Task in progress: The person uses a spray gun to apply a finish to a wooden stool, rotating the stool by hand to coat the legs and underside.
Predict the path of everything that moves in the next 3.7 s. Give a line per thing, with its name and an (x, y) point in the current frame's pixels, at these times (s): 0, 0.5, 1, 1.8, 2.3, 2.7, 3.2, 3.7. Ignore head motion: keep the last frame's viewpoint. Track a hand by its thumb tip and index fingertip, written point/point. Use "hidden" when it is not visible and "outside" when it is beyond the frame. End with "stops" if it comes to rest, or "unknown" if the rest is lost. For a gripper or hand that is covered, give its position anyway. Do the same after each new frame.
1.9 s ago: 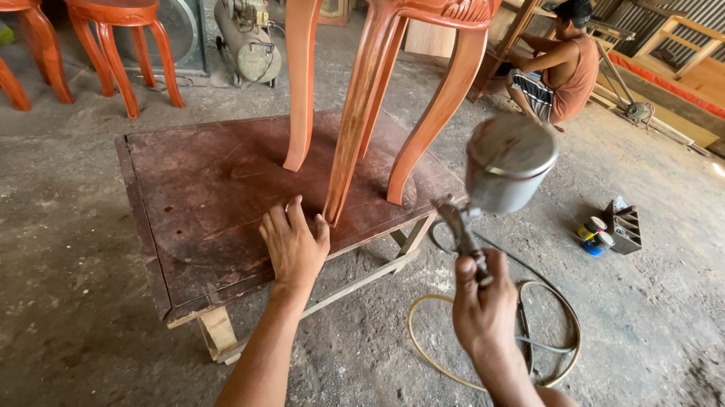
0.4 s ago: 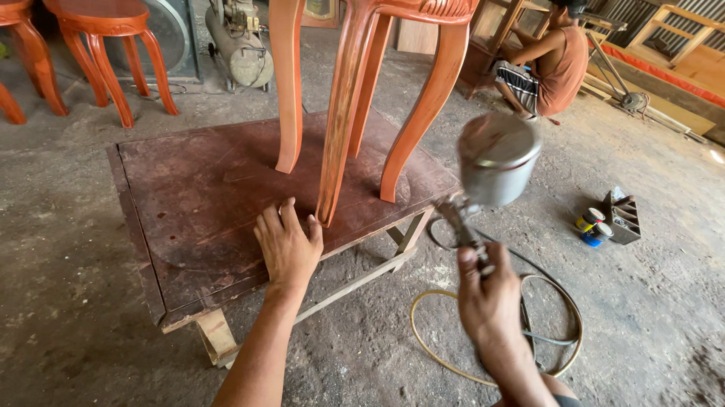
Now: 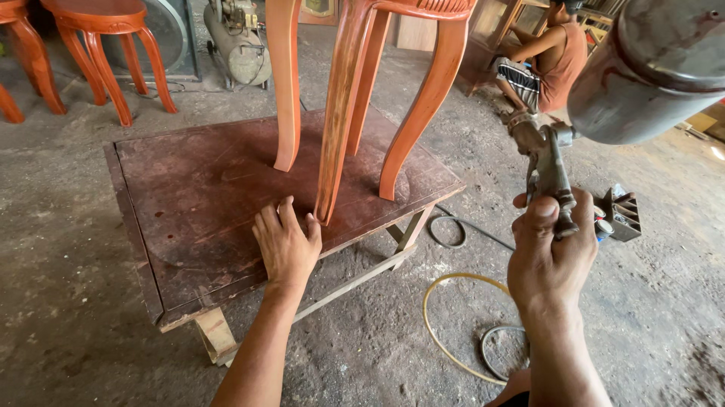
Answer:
metal spray gun with paint cup: (589, 113) (473, 214) (501, 170) (533, 131) (559, 109) (512, 89) (478, 154) (482, 204)
left hand: (309, 215)/(288, 198) (310, 217)/(290, 199) (310, 215)/(289, 198) (307, 215)/(287, 199) (306, 215)/(286, 199) (306, 214)/(285, 198) (304, 215)/(283, 198) (285, 205)/(271, 190)
right hand: (543, 202)/(540, 202) (460, 274)/(469, 281) (480, 243)/(490, 250) (496, 216)/(492, 218) (509, 200)/(501, 195) (464, 166)/(457, 175) (455, 226)/(439, 221) (470, 264)/(462, 262)

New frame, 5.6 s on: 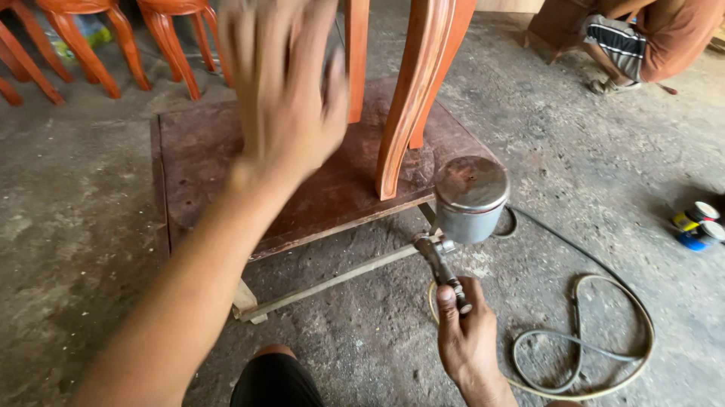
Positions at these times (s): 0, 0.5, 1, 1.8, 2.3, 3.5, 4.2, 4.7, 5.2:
metal spray gun with paint cup: (459, 226) (458, 251) (479, 216) (449, 221) (557, 98) (448, 225) (582, 93) (553, 110) (451, 222)
right hand: (440, 287)/(445, 285) (430, 313)/(444, 304) (440, 296)/(454, 287) (427, 287)/(444, 287) (498, 235)/(503, 217) (436, 286)/(453, 297) (530, 208)/(535, 202) (509, 234)/(512, 219) (436, 287)/(454, 297)

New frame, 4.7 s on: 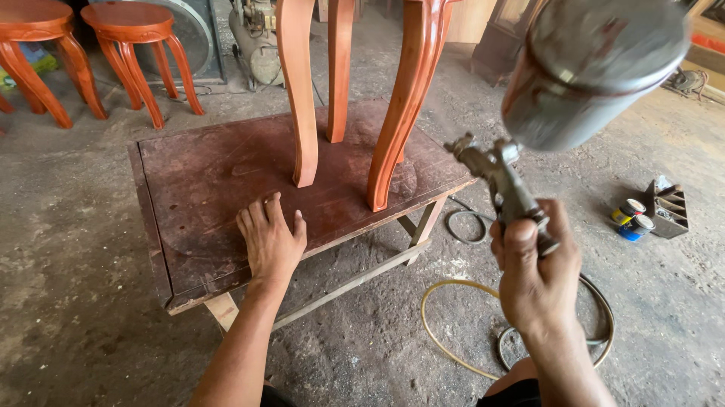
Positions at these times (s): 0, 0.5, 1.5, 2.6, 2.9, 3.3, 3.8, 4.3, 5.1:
metal spray gun with paint cup: (544, 124) (447, 229) (574, 76) (493, 61) (598, 73) (556, 49) (514, 31) (672, 82) (638, 77)
right hand: (522, 229)/(513, 219) (442, 290)/(455, 299) (525, 185)/(492, 179) (447, 197)/(434, 184) (535, 185)/(508, 169) (496, 165)/(472, 154) (453, 159)/(441, 154) (627, 162)/(577, 162) (597, 158)/(553, 168)

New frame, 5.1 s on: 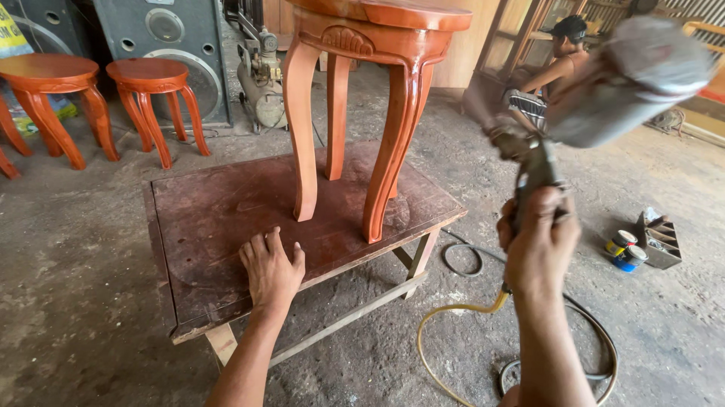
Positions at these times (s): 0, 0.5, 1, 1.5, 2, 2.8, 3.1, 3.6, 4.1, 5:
metal spray gun with paint cup: (578, 122) (480, 212) (475, 232) (473, 234) (448, 240) (458, 233) (442, 239) (468, 238) (424, 238) (503, 143)
orange carved wooden stool: (357, 99) (357, 99) (364, 98) (364, 101) (372, 110) (349, 114) stops
left hand: (296, 245)/(274, 227) (295, 242)/(277, 227) (292, 97)/(267, 73) (306, 101)/(283, 92) (347, 121)/(321, 108) (421, 370)/(424, 360) (327, 232)/(318, 216) (324, 237)/(306, 219) stops
right hand: (552, 188)/(522, 198) (470, 260)/(458, 274) (476, 283)/(457, 293) (464, 281)/(457, 290) (444, 287)/(441, 295) (447, 285)/(439, 292) (434, 288)/(438, 282) (450, 284)/(460, 295) (415, 288)/(428, 296) (470, 215)/(477, 222)

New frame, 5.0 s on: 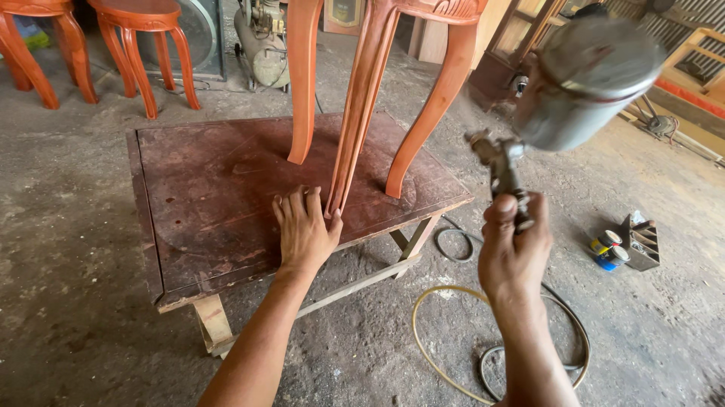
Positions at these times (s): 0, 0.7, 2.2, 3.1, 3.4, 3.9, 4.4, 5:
metal spray gun with paint cup: (549, 127) (438, 158) (416, 145) (512, 86) (577, 124) (463, 220) (513, 169) (548, 150)
right hand: (507, 199)/(505, 207) (419, 208)/(430, 218) (400, 190)/(412, 206) (473, 155)/(464, 158) (521, 202)/(514, 203) (447, 276)/(457, 285) (482, 238)/(489, 244) (503, 223)/(505, 231)

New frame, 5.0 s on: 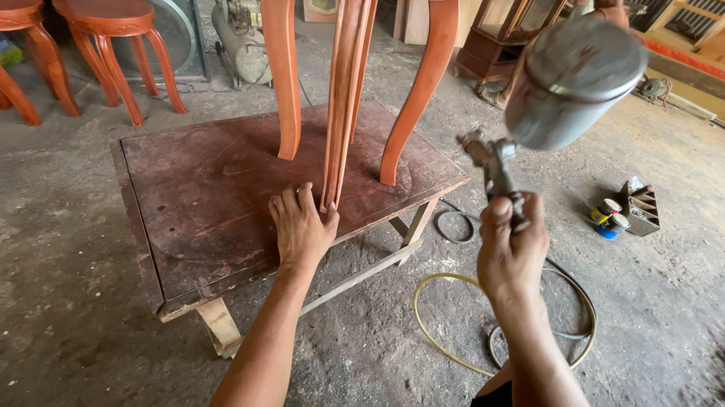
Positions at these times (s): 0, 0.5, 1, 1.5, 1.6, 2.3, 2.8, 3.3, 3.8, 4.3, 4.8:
metal spray gun with paint cup: (542, 122) (455, 205) (518, 125) (576, 83) (560, 96) (533, 122) (436, 228) (426, 226) (453, 229) (444, 196) (419, 194)
left hand: (332, 205)/(307, 185) (333, 206)/(308, 186) (332, 207)/(307, 185) (331, 207)/(304, 186) (330, 207)/(304, 185) (319, 199)/(299, 184) (309, 197)/(290, 184) (309, 200)/(292, 185) (300, 209)/(283, 197) (364, 265)/(345, 254) (364, 218)/(340, 207)
right hand: (500, 202)/(502, 210) (444, 258)/(458, 267) (492, 200)/(497, 211) (539, 158)/(536, 167) (523, 175)/(521, 186) (506, 219)/(479, 204) (435, 289)/(439, 281) (444, 287)/(440, 298) (476, 295)/(464, 275) (465, 248)/(451, 241) (448, 245)/(435, 235)

